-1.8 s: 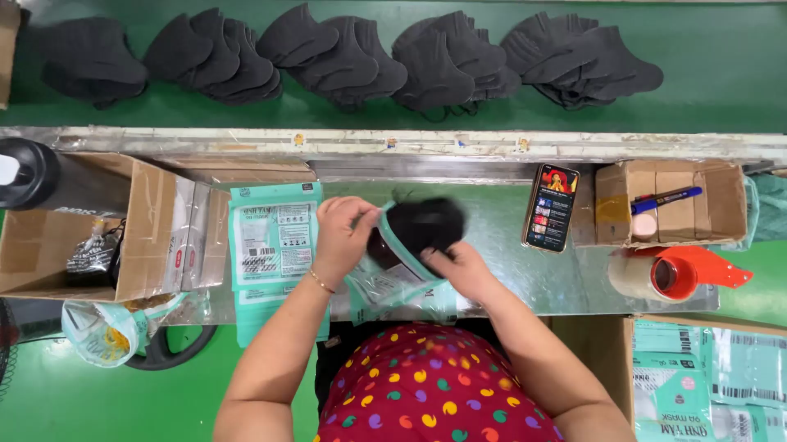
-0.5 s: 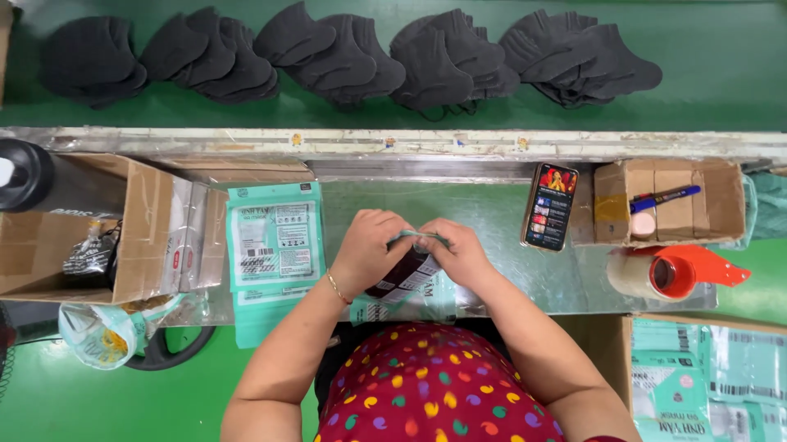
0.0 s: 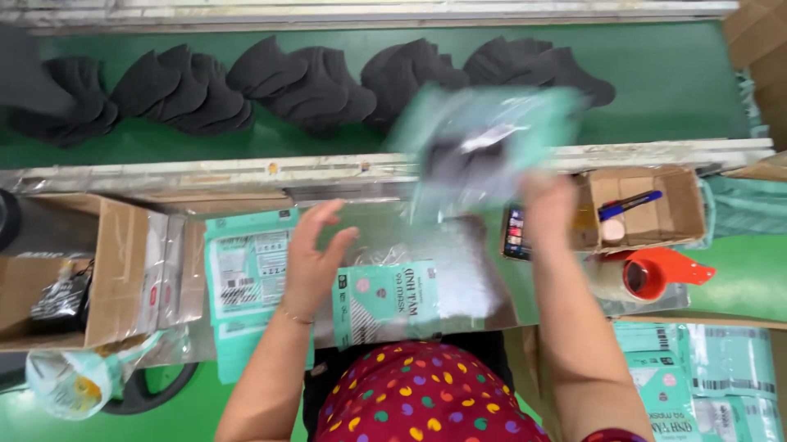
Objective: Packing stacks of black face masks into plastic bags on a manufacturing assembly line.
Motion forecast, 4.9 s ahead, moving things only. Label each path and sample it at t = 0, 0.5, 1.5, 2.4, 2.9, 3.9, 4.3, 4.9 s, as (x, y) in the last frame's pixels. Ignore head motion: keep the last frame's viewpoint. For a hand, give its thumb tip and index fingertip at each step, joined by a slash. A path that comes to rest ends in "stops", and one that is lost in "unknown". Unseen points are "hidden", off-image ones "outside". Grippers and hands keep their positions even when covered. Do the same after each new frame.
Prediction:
stack of black masks: (465, 160) (699, 72) hidden hidden hidden hidden hidden hidden
stack of black masks: (535, 68) (512, 74) (373, 244) (391, 246) (406, 247) (364, 299) (360, 290) (370, 275)
teal plastic bag: (482, 145) (667, 60) (667, 60) hidden hidden hidden hidden hidden
teal plastic bag: (253, 264) (253, 264) (253, 264) (258, 257) (330, 268) (379, 290) (372, 284) (383, 275)
left hand: (355, 236)/(346, 212) (350, 270)/(344, 249) (380, 269)/(374, 217) (261, 220)/(253, 220) (364, 275)/(371, 267) (388, 259)/(384, 253) (380, 256)/(374, 247) (376, 246)/(374, 242)
right hand: (524, 177)/(521, 185) (510, 98)/(562, 46) (387, 267)/(428, 193) (408, 249)/(401, 224) (403, 258)/(407, 251) (406, 262)/(405, 239) (402, 260)/(398, 245) (422, 250)/(423, 246)

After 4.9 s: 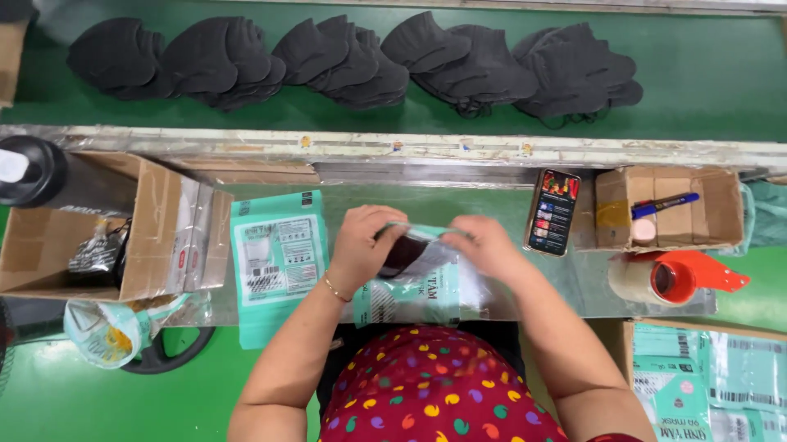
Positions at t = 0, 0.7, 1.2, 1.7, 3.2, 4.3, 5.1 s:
stack of black masks: (403, 254) outside outside hidden hidden hidden hidden
stack of black masks: (578, 71) (572, 77) (428, 215) (408, 233) (413, 231) (418, 253) hidden
stack of black masks: (461, 64) (461, 64) (461, 64) (461, 64) (461, 64) (461, 64) (545, 58)
teal plastic bag: (416, 255) outside outside outside outside hidden hidden
teal plastic bag: (279, 248) (279, 248) (279, 248) (279, 248) (387, 255) (422, 255) hidden
teal plastic bag: hidden hidden hidden hidden (275, 246) (275, 246) (274, 217)
left hand: (404, 229)/(403, 225) (382, 257)/(380, 236) (413, 233)/(421, 218) (398, 249)/(396, 212) (367, 217)/(364, 226) (414, 225)/(411, 221) (310, 250)/(288, 220)
right hand: (446, 239)/(448, 235) (555, 98)/(619, 38) (457, 222)/(467, 174) (411, 259)/(430, 198) (425, 252)/(419, 238) (438, 245)/(442, 236) (548, 78)/(608, 36)

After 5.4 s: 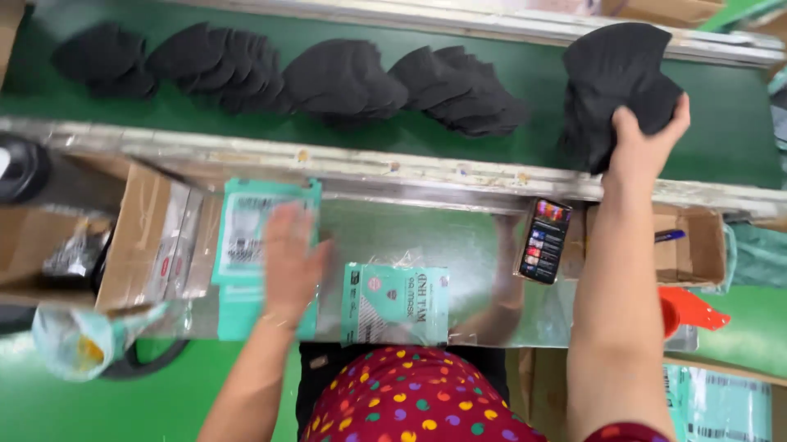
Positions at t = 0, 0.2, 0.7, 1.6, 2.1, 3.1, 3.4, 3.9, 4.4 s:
stack of black masks: (617, 92) (431, 211) (426, 247) (441, 241) (430, 248) (406, 251) (379, 294) (397, 297) (398, 288)
teal plastic bag: (267, 231) (267, 231) (267, 231) (282, 240) (281, 245) (387, 298) (389, 287) (404, 296) (408, 288)
left hand: (328, 245)/(313, 214) (414, 240)/(425, 227) (407, 264)/(404, 206) (296, 206)/(285, 195) (297, 209)/(289, 205) (375, 234)/(370, 236) (389, 234)/(384, 235) (406, 262)/(400, 256) (404, 254)/(398, 247)
right hand: (620, 113)/(681, 90) (457, 227)/(489, 177) (421, 266)/(464, 202) (436, 264)/(437, 236) (430, 260)/(429, 241) (417, 277)/(412, 264) (408, 290)/(403, 280) (409, 262)/(406, 251) (430, 266)/(434, 258)

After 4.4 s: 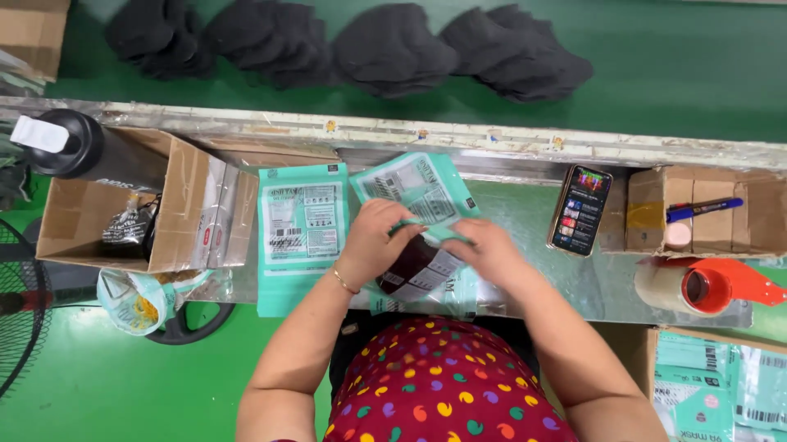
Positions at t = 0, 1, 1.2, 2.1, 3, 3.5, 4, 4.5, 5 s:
stack of black masks: (412, 262) outside stops
stack of black masks: (516, 53) (599, 59) (650, 51) (429, 239) (440, 223) (476, 204) (441, 221) (416, 267) (427, 258)
teal plastic bag: (421, 260) outside stops
teal plastic bag: (416, 194) (301, 208) (293, 219) (293, 219) (297, 220) (390, 213) (414, 253) (425, 259) (433, 257)
left hand: (418, 228)/(412, 220) (306, 244)/(287, 220) (320, 227)/(296, 202) (405, 242)/(417, 213) (304, 192)/(296, 186) (397, 249)/(409, 245) (390, 208)/(389, 213) (429, 234)/(425, 227) (433, 226)/(428, 224)
right hand: (447, 242)/(451, 234) (603, 75)/(655, 30) (647, 85)/(719, 53) (442, 211)/(449, 182) (453, 246)/(452, 214) (451, 226)/(456, 212) (447, 249)/(443, 233) (445, 251)/(449, 232) (454, 242)/(460, 238)

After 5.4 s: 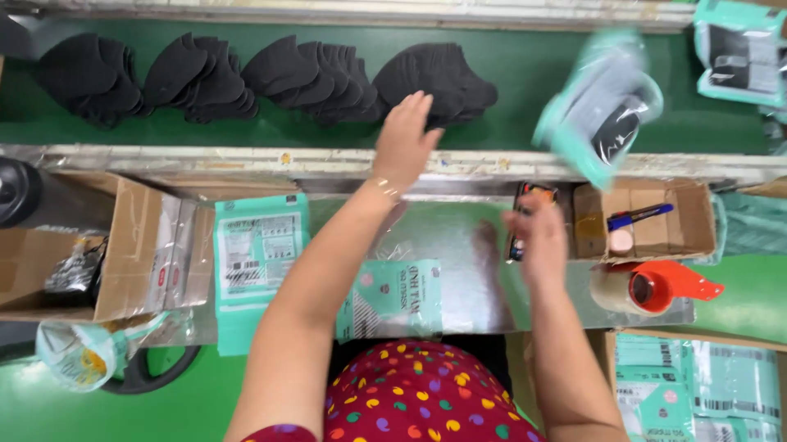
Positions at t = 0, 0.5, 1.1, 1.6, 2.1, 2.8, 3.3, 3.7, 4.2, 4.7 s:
stack of black masks: (437, 82) (491, 220) (430, 265) (435, 242) (438, 229) (390, 290) (386, 286) (387, 280) (597, 58) (597, 58)
stack of black masks: (310, 80) (310, 80) (310, 80) (310, 80) (310, 80) (310, 80) (310, 80) (310, 80) (425, 85) (480, 229)
teal plastic bag: (261, 252) (261, 252) (261, 252) (265, 248) (340, 246) (385, 278) (391, 284) (394, 276) (605, 58) (605, 58)
left hand: (438, 131)/(428, 95) (469, 243)/(505, 205) (400, 267)/(413, 244) (275, 215)/(263, 215) (372, 266)/(377, 257) (404, 243)/(406, 240) (405, 252)/(402, 245) (403, 245)/(398, 242) (432, 116)/(414, 83) (436, 228)/(478, 209)
right hand: (541, 210)/(526, 199) (498, 227)/(519, 194) (429, 255)/(431, 233) (430, 256)/(425, 238) (426, 241)/(426, 234) (403, 290)/(405, 281) (413, 254)/(413, 251) (416, 259)/(413, 250) (534, 219)/(522, 212) (483, 232)/(498, 201)

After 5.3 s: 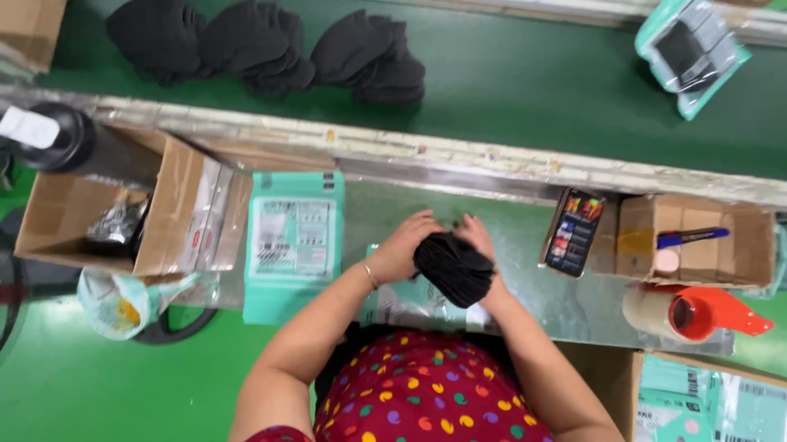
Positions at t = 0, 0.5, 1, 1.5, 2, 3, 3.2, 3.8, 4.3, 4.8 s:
stack of black masks: (455, 266) (466, 240) (473, 245) (424, 251) (418, 280) (700, 94) stops
stack of black masks: (369, 56) (369, 56) (369, 56) (369, 56) (369, 56) (502, 64) (543, 163) (459, 261) (472, 238) (476, 235)
teal plastic bag: (295, 230) (289, 221) (386, 246) (407, 268) (427, 273) (696, 82) stops
teal plastic bag: hidden hidden (297, 221) (297, 221) (297, 221) (297, 221) (297, 221) (297, 221) (301, 216) (379, 222)
left hand: (427, 241)/(435, 217) (312, 191)/(298, 190) (410, 268)/(423, 261) (424, 223)/(423, 224) (450, 248)/(442, 243) (504, 101)/(504, 61) (500, 178)/(532, 169) (439, 268)/(447, 222) (312, 185)/(300, 184) (416, 249)/(426, 240)
right hand: (450, 248)/(453, 231) (464, 262)/(465, 239) (449, 259)/(449, 240) (444, 275)/(439, 268) (454, 254)/(453, 249) (530, 248)/(527, 232) (547, 234)/(599, 195) (465, 247)/(472, 211) (466, 258)/(462, 235) (453, 240)/(460, 218)

